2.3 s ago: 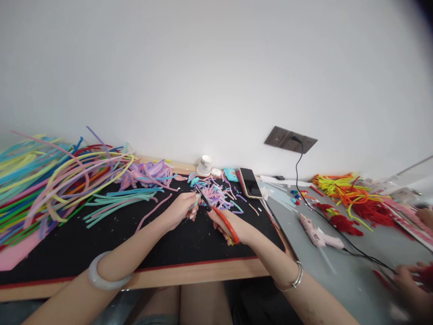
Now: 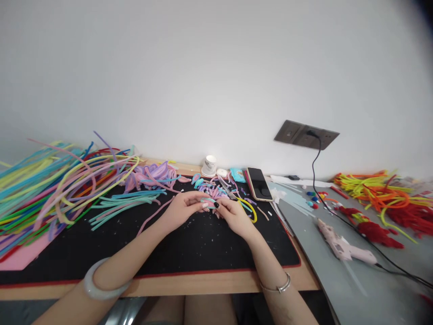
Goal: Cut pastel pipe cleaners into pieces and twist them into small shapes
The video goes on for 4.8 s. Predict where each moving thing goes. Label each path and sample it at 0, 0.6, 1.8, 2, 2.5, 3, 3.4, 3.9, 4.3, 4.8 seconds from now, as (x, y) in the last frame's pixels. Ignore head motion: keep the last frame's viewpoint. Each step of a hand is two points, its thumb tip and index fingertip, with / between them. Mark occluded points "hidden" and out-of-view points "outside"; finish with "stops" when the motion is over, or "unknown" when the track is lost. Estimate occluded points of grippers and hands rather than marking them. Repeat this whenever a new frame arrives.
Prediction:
small pink and teal pipe cleaner petal: (210, 203) (209, 205) (209, 212) (209, 213) (207, 207) (207, 206) (206, 203) (204, 202) (203, 203) (210, 181)
left hand: (207, 205)/(211, 199) (207, 203)/(209, 198) (207, 207)/(209, 212) (207, 208)/(208, 213) (207, 203)/(204, 203) (204, 204)/(199, 215) (199, 193)/(201, 202) (201, 199)/(195, 208) (202, 200)/(204, 202) (200, 199)/(195, 209)
right hand: (218, 206)/(216, 213) (215, 205)/(212, 206) (213, 210)/(213, 211) (214, 211)/(213, 213) (213, 208)/(209, 208) (216, 208)/(215, 218) (215, 205)/(212, 215) (210, 205)/(213, 217) (211, 205)/(210, 214) (214, 179)/(208, 186)

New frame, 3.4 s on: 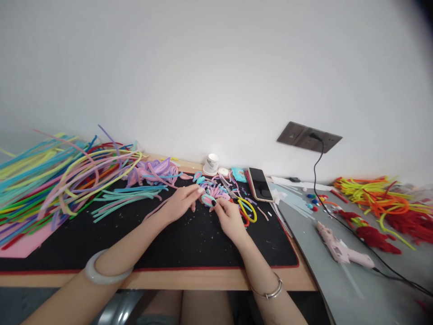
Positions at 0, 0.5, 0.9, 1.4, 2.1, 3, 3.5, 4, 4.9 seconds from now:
small pink and teal pipe cleaner petal: (208, 200) (206, 199) (205, 200) (213, 179) (185, 178) hidden hidden (182, 183) (182, 183)
pair of mint green pipe cleaners: hidden hidden hidden hidden (140, 192) (132, 185) (138, 172) (163, 168) (203, 211)
left hand: (201, 190)/(203, 200) (202, 196)/(196, 205) (204, 198)/(206, 200) (201, 196)/(196, 207) (207, 207)/(202, 213) unknown
right hand: (217, 204)/(213, 213) (211, 203)/(214, 214) (212, 203)/(211, 212) (216, 178)/(210, 184) (187, 175)/(189, 183) (157, 178)/(150, 177) (165, 171)/(156, 169) (198, 171)/(189, 168) (214, 198)/(214, 205)

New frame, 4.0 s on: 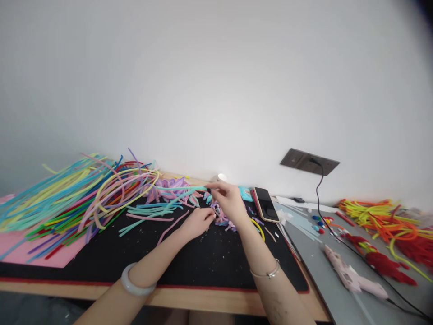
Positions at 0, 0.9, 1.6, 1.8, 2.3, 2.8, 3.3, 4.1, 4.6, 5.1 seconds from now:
pair of mint green pipe cleaners: (184, 189) (215, 230) (215, 237) (213, 241) (216, 246) (217, 231) (219, 224) (218, 229) stops
left hand: (217, 212)/(216, 221) (224, 219)/(221, 231) (225, 229)/(219, 240) (226, 232)/(220, 243) (228, 242)/(220, 253) (220, 220)/(219, 228) (218, 215)/(218, 216) (222, 220)/(216, 230) (220, 218)/(214, 229) (218, 217)/(207, 226)
right hand: (213, 192)/(205, 189) (226, 217)/(225, 224) (228, 218)/(230, 227) (224, 223)/(228, 235) (222, 224)/(227, 236) (221, 224)/(219, 224) (224, 224)/(222, 220) (224, 226)/(225, 228) (225, 228)/(229, 233) (233, 215)/(232, 223)

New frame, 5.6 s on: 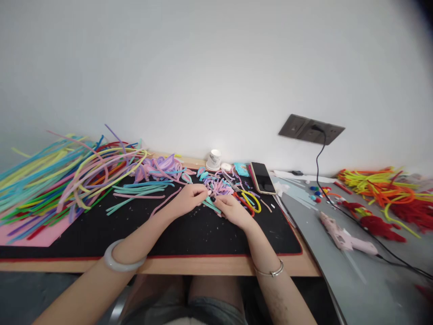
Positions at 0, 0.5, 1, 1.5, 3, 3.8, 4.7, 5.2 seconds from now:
pair of mint green pipe cleaners: (210, 202) (209, 199) (212, 196) (213, 193) (213, 192) hidden hidden hidden
left hand: (210, 192)/(202, 202) (210, 191)/(203, 202) (210, 194)/(208, 198) (213, 196)/(215, 189) (214, 193)/(216, 190) (205, 186)/(199, 192) (205, 187)/(205, 191) unknown
right hand: (213, 200)/(217, 213) (213, 198)/(216, 209) (217, 195)/(222, 205) (219, 195)/(225, 205) (219, 195)/(225, 206) (186, 169)/(179, 166) (177, 179)/(178, 178) (179, 176)/(174, 176)

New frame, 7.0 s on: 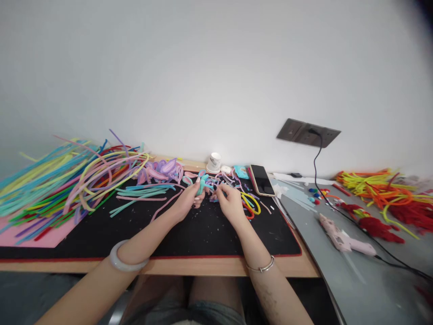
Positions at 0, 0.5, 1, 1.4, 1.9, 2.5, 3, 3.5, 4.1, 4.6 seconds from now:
pair of mint green pipe cleaners: (201, 187) (206, 190) (208, 191) (214, 203) (217, 209) (218, 199) stops
light blue pipe cleaner: (206, 182) (208, 187) (212, 190) (216, 200) (218, 201) (221, 194) stops
left hand: (202, 181)/(208, 194) (208, 187)/(206, 199) (209, 189)/(209, 200) (216, 202)/(209, 213) (219, 213)/(211, 221) (218, 205)/(218, 211) (217, 202)/(213, 211) (216, 202)/(213, 211) (218, 201)/(213, 214) (217, 202)/(211, 214)
right hand: (218, 190)/(214, 197) (216, 194)/(215, 202) (227, 187)/(227, 185) (223, 189)/(222, 190) (216, 200)/(213, 200) (225, 184)/(225, 190) (225, 185)/(226, 187) (229, 184)/(229, 188) (232, 188)/(229, 186) (231, 186)/(234, 189)

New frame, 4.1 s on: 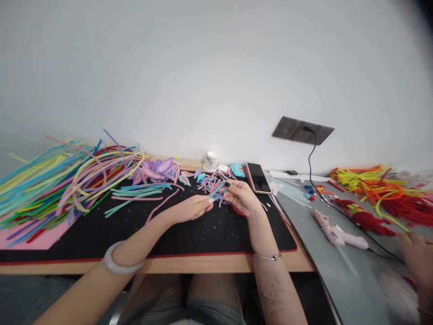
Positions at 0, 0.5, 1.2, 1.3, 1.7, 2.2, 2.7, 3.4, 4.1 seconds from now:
left hand: (213, 198)/(209, 211) (213, 199)/(207, 211) (212, 201)/(207, 213) (213, 201)/(207, 213) (212, 200)/(210, 207) (211, 201)/(207, 205) (209, 201)/(206, 204) (209, 199)/(209, 194) (208, 198)/(207, 200)
right hand: (227, 185)/(224, 183) (227, 183)/(230, 185) (220, 192)/(213, 187) (218, 191)/(213, 188) (214, 190)/(213, 191) (212, 189)/(213, 193) (216, 185)/(216, 191) (217, 189)/(215, 185) (215, 189)/(215, 188)

